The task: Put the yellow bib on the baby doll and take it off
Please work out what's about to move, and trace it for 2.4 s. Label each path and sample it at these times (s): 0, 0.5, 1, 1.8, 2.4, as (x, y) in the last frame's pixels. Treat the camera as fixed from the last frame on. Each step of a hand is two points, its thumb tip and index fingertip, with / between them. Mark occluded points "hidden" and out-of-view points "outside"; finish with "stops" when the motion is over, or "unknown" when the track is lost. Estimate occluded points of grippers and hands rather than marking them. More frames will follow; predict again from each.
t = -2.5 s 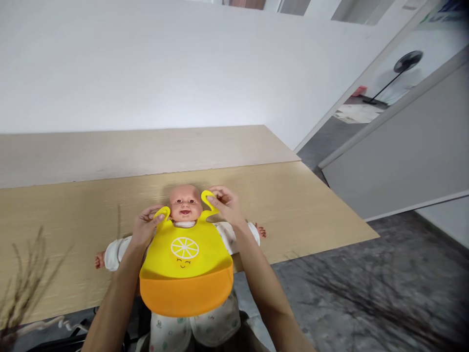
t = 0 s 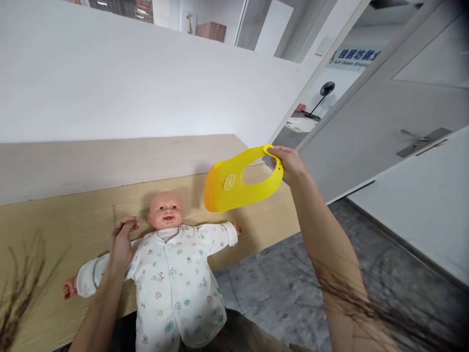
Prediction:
yellow bib with orange pocket: (239, 183) (247, 200) stops
left hand: (135, 221)/(133, 220) (135, 223)/(133, 221) (121, 258)/(119, 252) (105, 265)/(101, 265) (100, 265)/(97, 265)
right hand: (266, 150)/(269, 153) (273, 195)/(275, 197) (274, 203)/(275, 202) (227, 235)/(225, 230) (222, 233)/(220, 232)

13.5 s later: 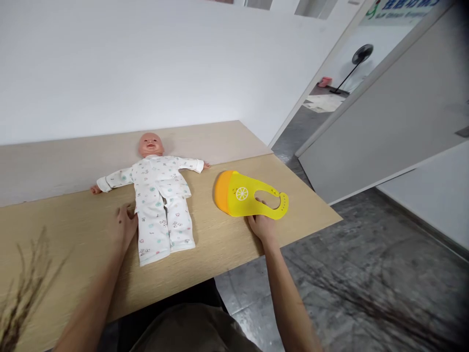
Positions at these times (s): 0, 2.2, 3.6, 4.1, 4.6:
yellow bib with orange pocket: (248, 196) (246, 195) (263, 294) hidden (143, 261)
right hand: (249, 212)/(251, 202) (251, 203)/(250, 200) (294, 256)/(263, 216) outside/(205, 319) (183, 230)/(177, 222)

